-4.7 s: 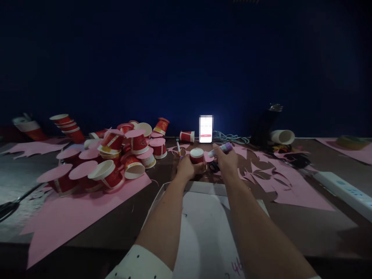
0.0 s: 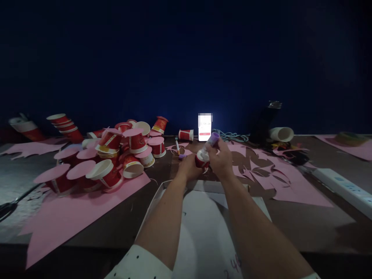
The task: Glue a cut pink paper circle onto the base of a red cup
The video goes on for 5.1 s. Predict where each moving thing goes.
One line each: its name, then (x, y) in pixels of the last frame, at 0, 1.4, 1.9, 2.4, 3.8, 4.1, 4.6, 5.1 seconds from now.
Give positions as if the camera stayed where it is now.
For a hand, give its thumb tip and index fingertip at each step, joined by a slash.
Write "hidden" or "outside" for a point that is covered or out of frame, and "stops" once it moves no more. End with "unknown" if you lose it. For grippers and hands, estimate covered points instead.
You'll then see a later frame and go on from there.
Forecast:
purple glue stick: (211, 143) (208, 143) (216, 141) (210, 142) (207, 145) (215, 141) (218, 142) (219, 142)
left hand: (207, 170)/(201, 161) (205, 171)/(201, 162) (210, 164)/(198, 149) unknown
right hand: (209, 144)/(210, 137) (206, 146)/(208, 136) (214, 141)/(217, 135) (207, 145)/(212, 139) (204, 149)/(206, 142) (210, 145)/(214, 139) (215, 142)/(218, 139) (217, 141)/(221, 140)

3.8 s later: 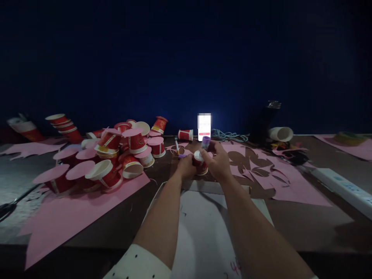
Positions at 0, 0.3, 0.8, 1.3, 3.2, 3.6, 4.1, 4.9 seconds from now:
red paper cup: (199, 162) (199, 161) hidden hidden hidden (194, 154) (203, 163) (202, 164)
purple glue stick: (205, 145) (214, 141) (216, 142) (218, 142) (226, 152) (225, 152) (231, 153) (227, 140)
right hand: (203, 149)/(205, 142) (209, 145)/(213, 139) (213, 142)/(217, 139) (216, 141)/(220, 140) (226, 149)/(228, 145) (211, 153)/(216, 148) (226, 150)/(234, 149) (226, 138)/(226, 138)

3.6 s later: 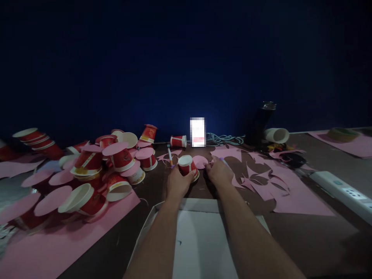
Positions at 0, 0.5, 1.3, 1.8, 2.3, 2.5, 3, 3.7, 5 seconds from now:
red paper cup: (188, 167) (198, 179) stops
purple glue stick: (221, 161) (228, 162) (221, 151) (209, 154) (204, 155) (204, 155) (205, 156) (203, 156) (230, 159)
purple glue cap: (175, 167) (175, 167) (177, 168) (186, 160) (186, 161) (185, 161) (187, 161) (189, 162) (224, 155)
left hand: (195, 170)/(185, 165) (193, 184)/(191, 167) (177, 169)/(176, 164) (185, 166)/(186, 155) (185, 166)/(187, 156) (185, 167)/(187, 156) (185, 167)/(188, 156) (186, 167)/(188, 157) (183, 171)/(183, 168)
right hand: (206, 163)/(211, 157) (223, 160)/(230, 157) (222, 151)/(221, 149) (210, 157)/(213, 151) (204, 160)/(207, 152) (203, 160)/(207, 152) (203, 160)/(204, 154) (198, 162)/(200, 155) (226, 157)/(228, 160)

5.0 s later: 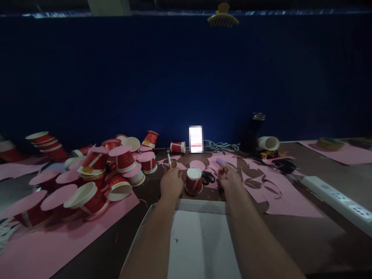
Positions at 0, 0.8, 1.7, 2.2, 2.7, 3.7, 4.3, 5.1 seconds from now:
purple glue stick: (226, 164) (244, 157) stops
purple glue cap: (220, 160) (236, 152) stops
pink paper circle: (197, 165) (197, 165) (192, 163) (203, 156) (196, 161) (190, 162) (194, 166) (193, 168)
left hand: (181, 173)/(181, 170) (179, 174)/(182, 174) (183, 165)/(184, 172) (197, 188)/(192, 174) (178, 160)/(180, 163) (178, 158)/(176, 163) (184, 163)/(181, 168) (186, 164)/(185, 168)
right hand: (222, 161)/(223, 164) (201, 165)/(207, 161) (200, 162)/(201, 154) (211, 157)/(209, 153) (204, 161)/(201, 159) (206, 156)/(204, 154) (203, 158)/(200, 162) (199, 160)/(196, 163)

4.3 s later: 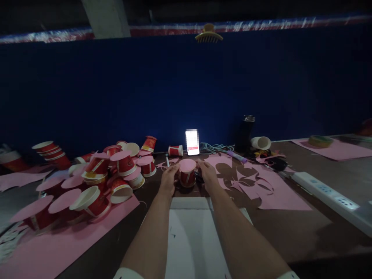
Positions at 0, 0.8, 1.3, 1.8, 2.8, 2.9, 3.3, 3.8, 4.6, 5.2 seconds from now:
left hand: (180, 164)/(178, 170) (182, 166)/(181, 169) (178, 161)/(179, 171) (180, 164)/(178, 170) (181, 163)/(179, 161) (181, 164)/(181, 161) (183, 166)/(186, 165) (183, 163)/(180, 157) (181, 162)/(182, 160) (181, 162)/(182, 160)

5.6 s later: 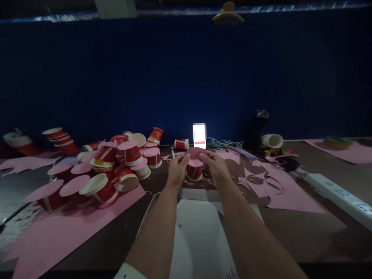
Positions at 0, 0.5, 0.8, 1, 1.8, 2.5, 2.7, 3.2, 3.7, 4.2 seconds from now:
right hand: (200, 154)/(198, 152) (200, 154)/(198, 152) (201, 152)/(199, 153) (202, 151)/(200, 154) (203, 151)/(202, 156) (200, 152)/(199, 154) (198, 153)/(197, 155) (194, 159)/(194, 153) (201, 151)/(201, 159) (199, 152)/(202, 160)

